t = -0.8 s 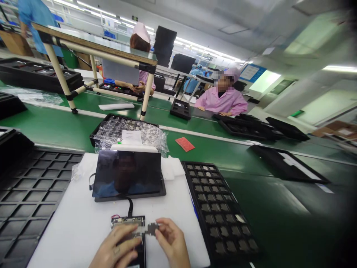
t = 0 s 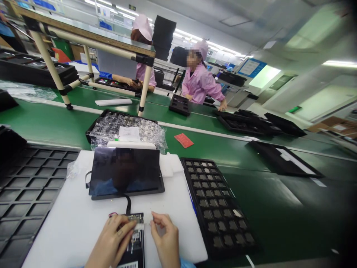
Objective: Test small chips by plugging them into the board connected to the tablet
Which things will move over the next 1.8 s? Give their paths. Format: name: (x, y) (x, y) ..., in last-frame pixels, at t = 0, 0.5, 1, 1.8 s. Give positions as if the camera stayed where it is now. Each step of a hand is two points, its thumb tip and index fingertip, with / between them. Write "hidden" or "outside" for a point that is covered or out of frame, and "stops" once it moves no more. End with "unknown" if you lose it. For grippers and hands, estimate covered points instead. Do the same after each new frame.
small yellow and silver flex connector: (139, 226) (140, 226) (142, 227) (139, 217)
left hand: (132, 232)/(137, 223) (130, 230)/(137, 223) (133, 231)/(141, 221) (125, 228)/(132, 225)
right hand: (154, 221)/(150, 214) (154, 221)/(150, 213) (153, 221)/(149, 213) (140, 248)/(137, 251)

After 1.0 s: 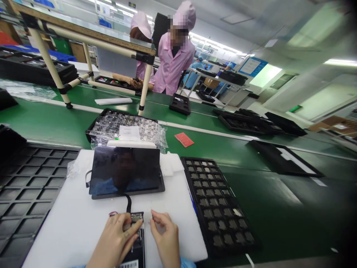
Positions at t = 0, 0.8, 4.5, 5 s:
small yellow and silver flex connector: (142, 226) (139, 216) stops
left hand: (133, 230)/(141, 220) (125, 227)/(132, 224) unknown
right hand: (153, 220)/(149, 212) (140, 247)/(137, 250) (162, 214)/(155, 201) (158, 222)/(151, 209)

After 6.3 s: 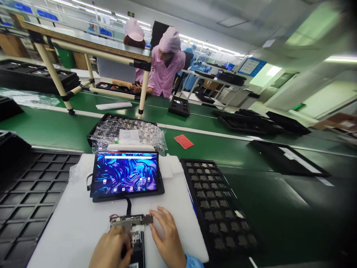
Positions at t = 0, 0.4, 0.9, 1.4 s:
left hand: (123, 250)/(127, 252) (126, 242)/(125, 249) (133, 219)/(136, 223) (134, 221)/(140, 226)

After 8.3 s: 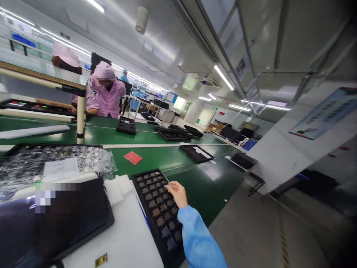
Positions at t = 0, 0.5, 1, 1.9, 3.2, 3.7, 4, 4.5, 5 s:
small yellow and silver flex connector: (101, 261) (101, 261) (102, 265) outside outside outside outside outside outside
small dark chip board: (167, 185) (136, 226) outside outside outside outside outside outside outside

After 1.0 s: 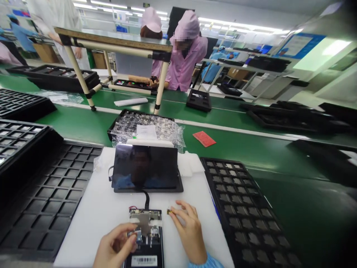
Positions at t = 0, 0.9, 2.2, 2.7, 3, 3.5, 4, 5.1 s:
small yellow and silver flex connector: (170, 212) (151, 247) (152, 245) (152, 252) (154, 239) (157, 222) stops
small dark chip board: (136, 236) (141, 246) (142, 246) (145, 251) (156, 237) (170, 221) (167, 218) (166, 219)
left hand: (138, 236)/(136, 231) (143, 243)/(142, 241) (145, 244)/(145, 241) (150, 252)/(149, 246) (148, 255)/(149, 244) (153, 240)/(157, 228) (153, 226)/(158, 219) (150, 225)/(158, 219)
right hand: (174, 210)/(170, 211) (155, 239)/(155, 239) (158, 243)/(150, 243) (156, 250)/(150, 252) (159, 244)/(150, 250) (172, 222)/(171, 224) (173, 219)/(167, 218) (172, 218)/(166, 216)

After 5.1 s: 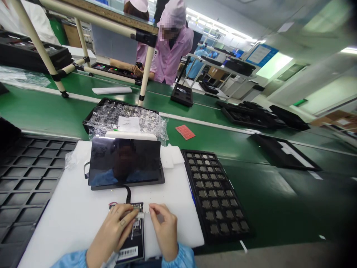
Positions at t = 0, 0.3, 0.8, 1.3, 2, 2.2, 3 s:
small yellow and silver flex connector: (141, 215) (142, 215) (141, 214) (138, 208) stops
left hand: (131, 219)/(139, 211) (133, 219)/(141, 211) (131, 220)/(140, 211) (119, 214)/(127, 210) stops
right hand: (152, 208)/(147, 208) (152, 209)/(147, 207) (153, 209)/(146, 208) (139, 237)/(136, 241) (138, 234)/(136, 235) (137, 233)/(135, 234) (141, 235)/(137, 238)

